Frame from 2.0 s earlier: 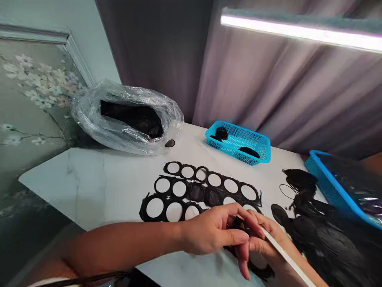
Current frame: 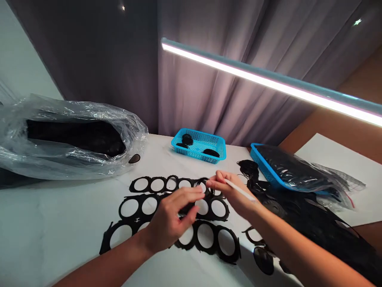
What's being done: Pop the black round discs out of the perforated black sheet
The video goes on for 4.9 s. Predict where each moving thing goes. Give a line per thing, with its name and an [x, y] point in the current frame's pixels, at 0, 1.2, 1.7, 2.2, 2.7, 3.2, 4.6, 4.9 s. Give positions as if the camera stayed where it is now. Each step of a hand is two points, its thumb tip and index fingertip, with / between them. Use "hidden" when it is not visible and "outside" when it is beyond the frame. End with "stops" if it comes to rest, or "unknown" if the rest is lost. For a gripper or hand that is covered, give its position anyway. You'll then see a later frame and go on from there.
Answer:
flat silver tweezers: [239, 190] hidden [293, 263] [280, 252] [263, 243] [260, 252] [244, 202] [242, 204]
small bundle of black rings: [210, 186] [251, 165] stops
left hand: [196, 206]/[205, 197] [190, 206]/[191, 186] [211, 277]/[228, 249] [213, 276]/[231, 251] [216, 277]/[232, 251] [215, 275]/[231, 252] [216, 240]/[221, 216] [215, 241]/[220, 217]
right hand: [206, 183]/[225, 185] [210, 141]/[212, 149] [253, 233]/[256, 236] [246, 242]/[245, 245] [238, 246]/[242, 254] [236, 251]/[239, 260] [225, 209]/[230, 214] [225, 208]/[230, 214]

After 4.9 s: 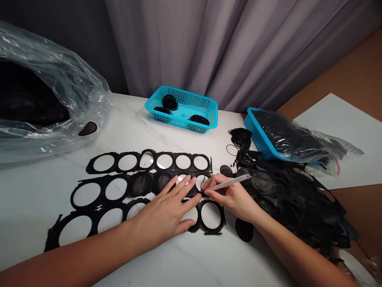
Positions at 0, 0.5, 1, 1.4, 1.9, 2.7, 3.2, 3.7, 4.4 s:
flat silver tweezers: [227, 183] [242, 157] [217, 159] [220, 161] [244, 133] [200, 158] [230, 133] [208, 179] [205, 195]
bunch of thin black rings: hidden [226, 153] [200, 161] [200, 161] [229, 135] [181, 164] [216, 134] [180, 187] [181, 186]
left hand: [194, 221]/[201, 196] [192, 221]/[200, 198] [194, 195]/[198, 173] [194, 196]/[198, 174] [194, 198]/[196, 174] [181, 198]/[182, 176] [180, 197]/[181, 176] [174, 223]/[180, 196] [174, 225]/[180, 199]
right hand: [207, 189]/[212, 194] [233, 155]/[231, 160] [201, 165]/[203, 168] [202, 167]/[206, 172] [231, 136]/[234, 140] [181, 169]/[187, 172] [217, 135]/[217, 138] [185, 187]/[191, 194] [183, 198]/[189, 205]

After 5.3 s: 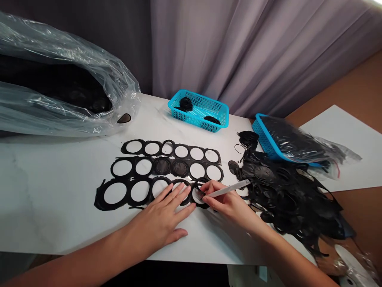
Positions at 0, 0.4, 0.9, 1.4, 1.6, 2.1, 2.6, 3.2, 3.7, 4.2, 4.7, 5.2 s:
flat silver tweezers: [227, 190] [224, 196] [254, 165] [210, 178] [200, 186] [201, 193] [226, 163] [209, 140] [214, 132] [209, 131] [195, 147] [195, 147]
bunch of thin black rings: [199, 189] [199, 191] [233, 161] [185, 179] [177, 191] [178, 193] [205, 158] [189, 149] [195, 140] [191, 134] [181, 147] [180, 147]
left hand: [185, 231]/[195, 207] [187, 229]/[196, 207] [185, 231]/[195, 207] [169, 224]/[175, 207] [170, 225]/[175, 208] [170, 227]/[176, 209] [170, 224]/[176, 210] [169, 183]/[174, 167] [173, 177]/[175, 159] [173, 178]/[176, 158] stops
right hand: [204, 197]/[211, 203] [203, 201]/[210, 206] [234, 161]/[235, 166] [186, 184]/[195, 190] [180, 196]/[185, 201] [180, 202]/[187, 208] [210, 162]/[210, 168] [193, 143]/[201, 145] [197, 132]/[201, 134] [191, 132]/[197, 138] [179, 154]/[183, 158] [179, 154]/[183, 157]

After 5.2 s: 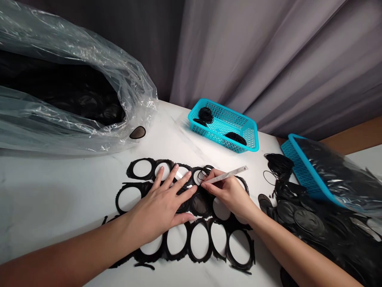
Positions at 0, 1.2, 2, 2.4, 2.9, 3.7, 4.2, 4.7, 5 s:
flat silver tweezers: [225, 176] [235, 160] [200, 171] [220, 169] [217, 154] [177, 172] [225, 152] [222, 147] [172, 148]
bunch of thin black rings: [205, 173] [208, 166] [181, 172] [205, 163] [193, 162] [157, 173] [204, 158] [196, 159] [149, 161]
left hand: [194, 217]/[196, 187] [175, 209]/[177, 184] [173, 213]/[176, 187] [172, 212]/[176, 188] [155, 207]/[157, 185] [153, 209]/[155, 189] [152, 209]/[156, 189] [142, 206]/[145, 183] [131, 206]/[132, 186]
right hand: [204, 183]/[207, 187] [212, 161]/[215, 163] [180, 180]/[186, 186] [208, 166]/[210, 173] [191, 157]/[195, 158] [157, 183]/[163, 187] [205, 152]/[209, 158] [195, 151]/[200, 154] [148, 161]/[158, 165]

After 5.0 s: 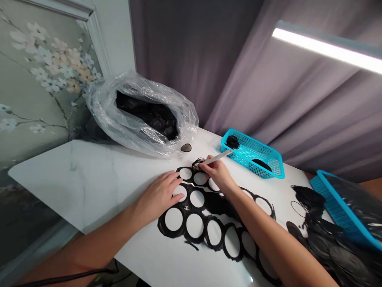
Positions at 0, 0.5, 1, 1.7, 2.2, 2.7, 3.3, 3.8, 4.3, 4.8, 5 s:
flat silver tweezers: [216, 158] [199, 169] [198, 169] [274, 167] [297, 232] [296, 242] [314, 258] [266, 253] [268, 260] [250, 248] [248, 246]
bunch of thin black rings: [198, 164] [186, 171] [184, 172] [250, 169] [253, 239] [235, 239] [244, 250] [187, 237] [188, 237] [192, 238] [192, 237]
left hand: [181, 195]/[182, 181] [180, 195]/[182, 183] [181, 195]/[183, 184] [180, 189]/[182, 183] [260, 260]/[246, 206] [243, 221]/[236, 204] [250, 250]/[240, 228] [202, 267]/[212, 241] [205, 268]/[210, 241] [207, 273]/[211, 249] [207, 273]/[214, 246]
right hand: [199, 164]/[203, 168] [186, 177]/[191, 180] [184, 177]/[189, 180] [247, 166]/[253, 173] [271, 242]/[270, 241] [274, 238]/[265, 237] [282, 253]/[275, 256] [236, 250]/[237, 256] [236, 255]/[239, 264] [223, 248]/[226, 255] [223, 246]/[225, 252]

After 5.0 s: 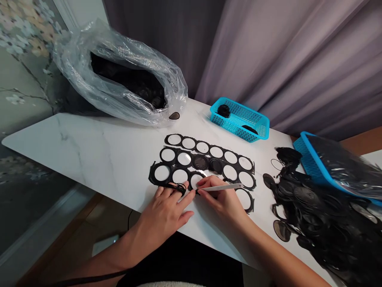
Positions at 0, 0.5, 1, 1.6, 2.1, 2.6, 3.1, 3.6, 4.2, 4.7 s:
flat silver tweezers: [220, 187] [243, 152] [204, 170] [200, 179] [226, 140] [201, 151] [200, 157] [221, 128] [184, 144] [182, 150]
bunch of thin black rings: [176, 187] [177, 188] [158, 188] [156, 190] [155, 188] [163, 167] [163, 167] [164, 166] [149, 164] [148, 167]
left hand: [188, 209]/[194, 191] [186, 208]/[193, 194] [172, 201]/[177, 188] [170, 202]/[177, 190] [166, 204]/[176, 192] [177, 180]/[179, 169] [176, 179]/[180, 169] [175, 178]/[179, 169] [162, 177]/[164, 166] [161, 177]/[164, 167]
right hand: [201, 189]/[202, 194] [231, 152]/[229, 155] [186, 178]/[188, 181] [182, 187]/[184, 190] [208, 141]/[211, 146] [185, 157]/[187, 161] [185, 163]/[188, 166] [211, 130]/[211, 135] [168, 155]/[173, 157] [167, 160]/[171, 162]

